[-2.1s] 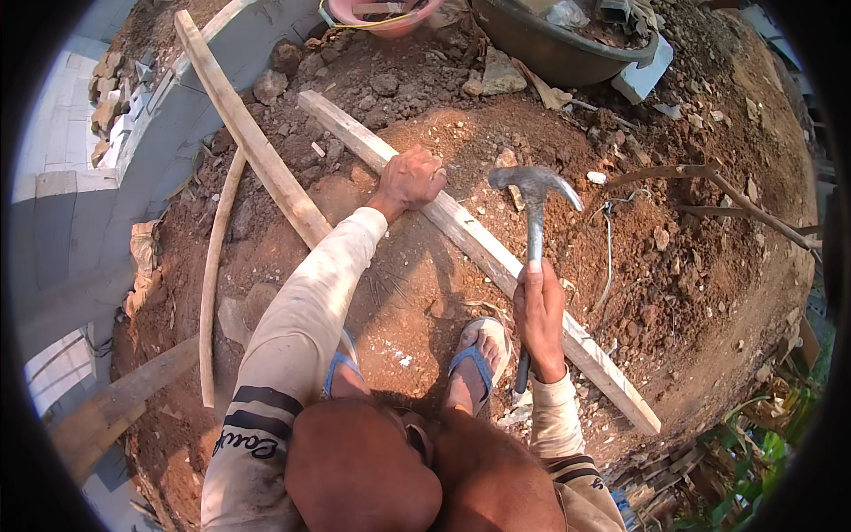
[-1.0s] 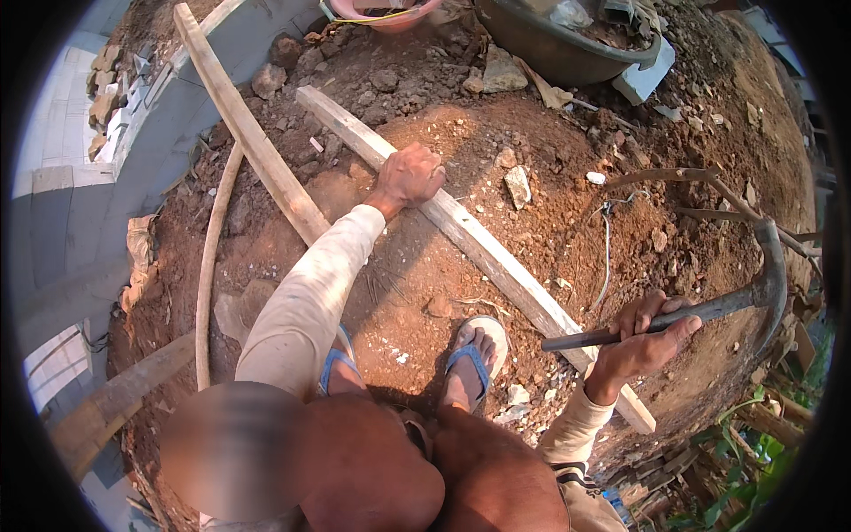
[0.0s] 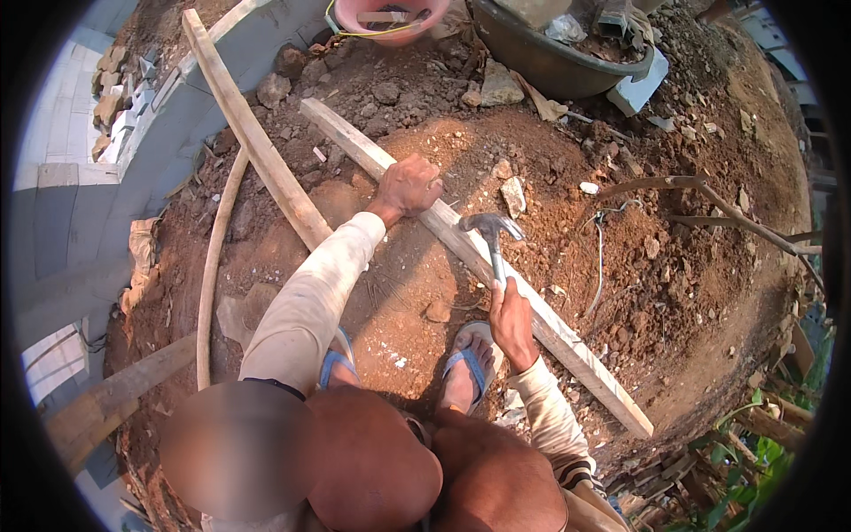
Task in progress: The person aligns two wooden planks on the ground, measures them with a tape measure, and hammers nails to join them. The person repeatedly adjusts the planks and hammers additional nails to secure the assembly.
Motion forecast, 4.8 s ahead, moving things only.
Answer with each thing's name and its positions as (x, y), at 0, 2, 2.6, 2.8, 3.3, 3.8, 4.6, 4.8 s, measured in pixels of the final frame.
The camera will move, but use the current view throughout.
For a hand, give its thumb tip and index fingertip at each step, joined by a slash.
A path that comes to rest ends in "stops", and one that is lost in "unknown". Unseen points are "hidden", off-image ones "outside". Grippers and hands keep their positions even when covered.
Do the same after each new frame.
steel claw hammer: (499, 266) (420, 99) (611, 203) (634, 290) (629, 312) (567, 285) (551, 290) (534, 290)
long pale wooden plank: (468, 245) (426, 199) (457, 239) (451, 238) (450, 198) (428, 199) (441, 200) (443, 198)
left hand: (438, 182)/(430, 179) (440, 195)/(444, 187) (433, 233)/(424, 196) (428, 242)/(424, 199) (391, 167)/(399, 128) (311, 137)/(322, 105) (445, 227)/(465, 195) (446, 223)/(469, 194)
right hand: (500, 270)/(508, 286) (423, 134)/(427, 139) (602, 224)/(595, 240) (625, 306)/(621, 319) (619, 335)/(609, 343) (551, 310)/(573, 290) (536, 318)/(544, 305) (523, 309)/(527, 311)

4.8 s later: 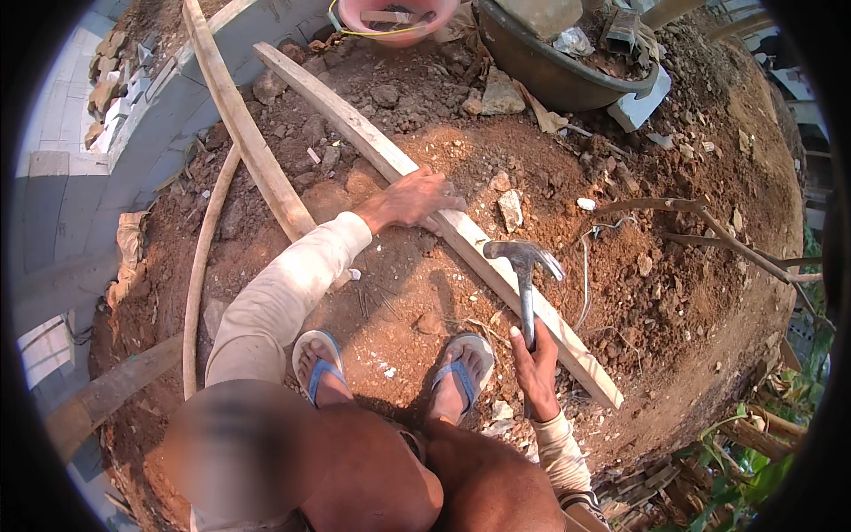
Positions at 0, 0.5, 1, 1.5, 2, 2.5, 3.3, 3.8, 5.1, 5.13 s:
steel claw hammer: (528, 306) (531, 295) (597, 298) (636, 341) (642, 351) (523, 289) (599, 396) (576, 415) (580, 410) (572, 408)
long pale wooden plank: (439, 207) (438, 209) (436, 213) (433, 213) (435, 214) (432, 207) (446, 235) (475, 255) (479, 271) (476, 269)
left hand: (441, 233)/(465, 205) (441, 232)/(464, 207) (434, 234)/(462, 208) (439, 236)/(460, 209) (438, 237)/(461, 212) (439, 237)/(464, 211) (418, 237)/(440, 213) (481, 296)/(517, 262) (510, 322)/(532, 307) (509, 322)/(530, 306)
right hand: (516, 325)/(520, 326) (536, 319)/(535, 323) (582, 339)/(567, 340) (590, 344)/(571, 336) (590, 345)/(571, 339) (528, 321)/(526, 329) (587, 412)/(572, 418) (565, 425)/(548, 436) (588, 442)/(571, 443) (567, 417)/(549, 429)

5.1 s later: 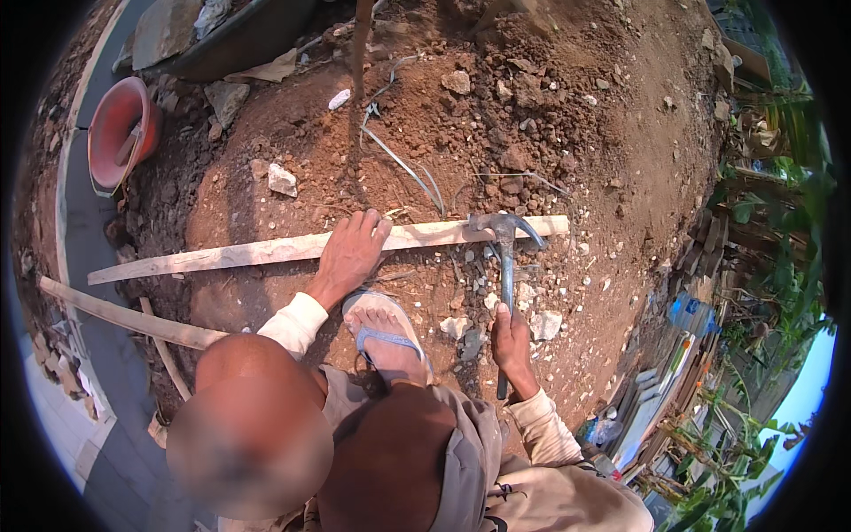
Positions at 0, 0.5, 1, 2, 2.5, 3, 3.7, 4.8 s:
steel claw hammer: (507, 283) (490, 283) (500, 291) (495, 290) (503, 286) (513, 278) (664, 332) (424, 179)
long pale wooden plank: (306, 247) (305, 248) (306, 247) (302, 245) (298, 246) (295, 244) (295, 244) (218, 242)
left hand: (380, 254)/(384, 226) (381, 252)/(386, 228) (378, 249)/(384, 227) (380, 247)/(383, 223) (379, 252)/(380, 225) (377, 249)/(383, 225) (378, 250)/(384, 225) (184, 332)/(178, 340)
right hand: (505, 298)/(503, 319) (526, 311)/(517, 321) (516, 317)/(509, 322) (499, 312)/(498, 313) (511, 309)/(506, 316) (513, 311)/(514, 315) (594, 327)/(579, 320) (373, 247)/(376, 212)

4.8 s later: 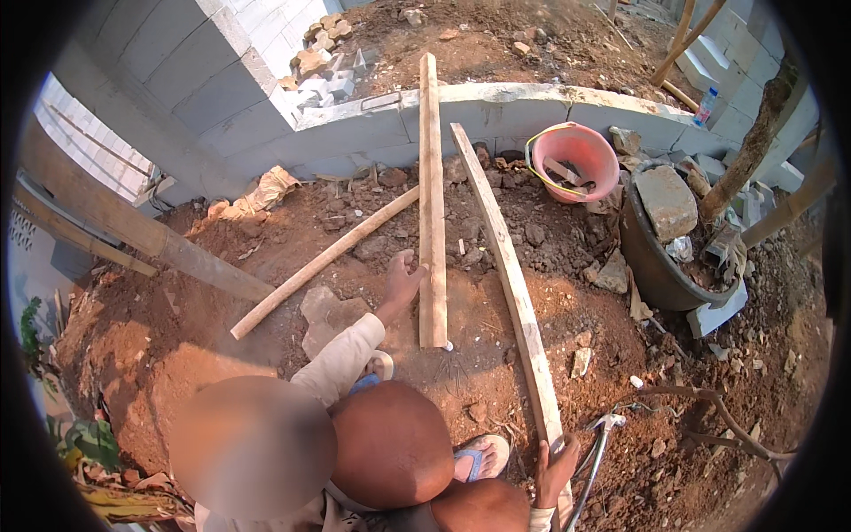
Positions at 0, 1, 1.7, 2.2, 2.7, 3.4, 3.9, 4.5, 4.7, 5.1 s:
long pale wooden plank: (519, 306) (543, 214) (463, 202) (472, 225) (466, 202) (482, 194) (468, 193) (477, 200) stops
wooden plank with a dark side: (432, 199) (435, 192) (447, 207) (453, 223) (447, 200) (459, 193) (456, 198) (457, 203) (453, 209) (440, 205)
left hand: (429, 268)/(414, 254) (453, 258)/(462, 265) (461, 271)/(468, 264) (477, 282)/(474, 268) (477, 280)/(475, 268) (479, 277)/(466, 274) (483, 286)/(483, 285) (493, 294)/(494, 295) (486, 292)/(485, 290) (467, 283)/(446, 270)
right hand: (543, 443)/(568, 436) (542, 447)/(566, 446) (478, 314)/(496, 316) (480, 317)/(501, 311) (478, 313)/(497, 307) (508, 309)/(523, 304) (482, 306)/(501, 302) (491, 320)/(511, 316) (494, 319)/(511, 315) (497, 313)/(512, 309)

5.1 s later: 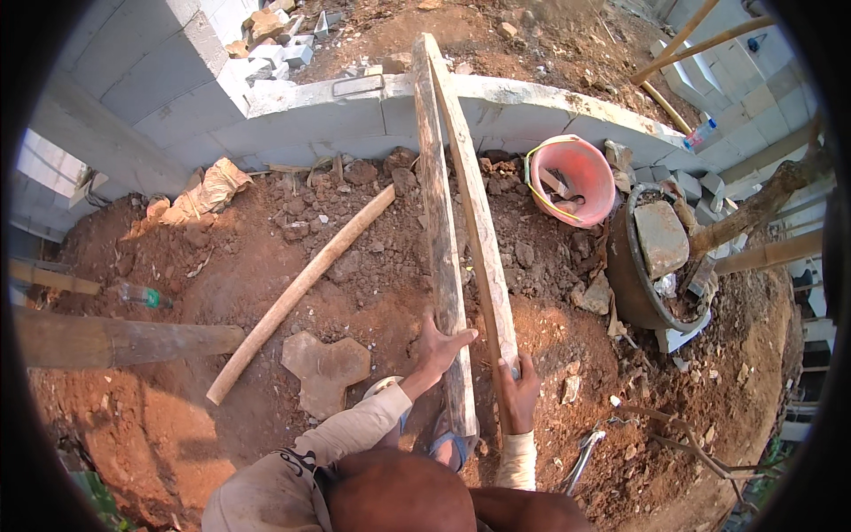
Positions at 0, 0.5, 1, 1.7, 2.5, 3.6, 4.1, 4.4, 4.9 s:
long pale wooden plank: (484, 239) (484, 280) stops
wooden plank with a dark side: (443, 239) (455, 149) (561, 362) (543, 356) (497, 339) (498, 333) (501, 355) (502, 359) (491, 334)
left hand: (474, 331)/(443, 308) (441, 283)/(417, 240) (435, 314)/(473, 288) (345, 299)/(371, 277) (483, 267)/(458, 247) (506, 297)/(461, 264) (502, 287)/(467, 251) (505, 277)/(477, 249) (483, 241)/(457, 206)
right hand: (504, 361)/(515, 351) (538, 362)/(559, 347) (576, 467)/(617, 436) (582, 386)/(608, 345) (500, 423)/(529, 397) (502, 427)/(534, 402) (499, 422)/(532, 397) (496, 417)/(530, 391) (486, 368)/(520, 344)

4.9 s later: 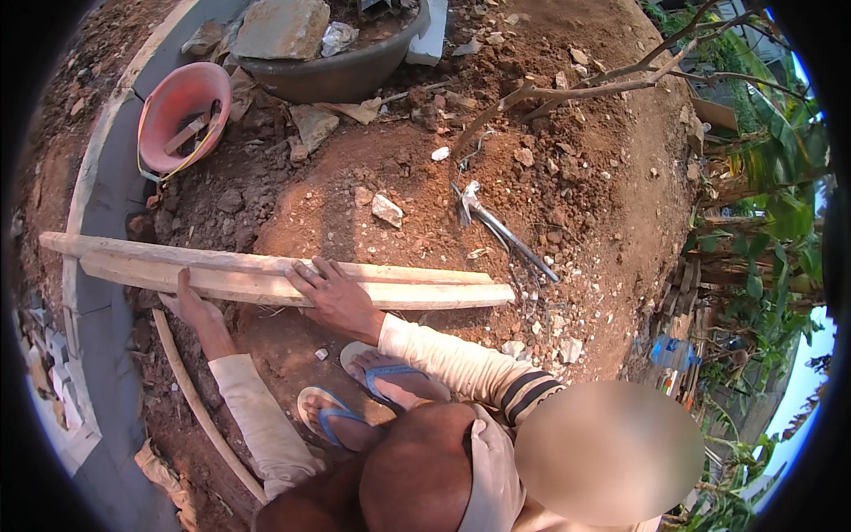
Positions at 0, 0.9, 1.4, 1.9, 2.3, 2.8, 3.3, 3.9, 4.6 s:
long pale wooden plank: (246, 263) (251, 267) (243, 262) (244, 258) (243, 255) (213, 250) (163, 319) (180, 337) (188, 309)
wooden plank with a dark side: (279, 290) (263, 286) (262, 281) (261, 279) (255, 275) (236, 284) (203, 344) (229, 354) (207, 325)
left hand: (186, 268)/(158, 278) (178, 256)/(148, 279) (183, 251)/(151, 275) (186, 250)/(156, 277) (187, 247)/(156, 278) (180, 260)/(154, 278) (161, 350)/(154, 341) (187, 357)/(187, 348) (205, 347)/(151, 342)
right hand: (309, 313)/(292, 269) (286, 309)/(275, 266) (299, 309)/(283, 265) (422, 310)/(413, 268) (417, 311)/(409, 263) (351, 312)/(335, 252) (324, 325)/(296, 271) (358, 326)/(335, 277) (296, 293)/(258, 253)

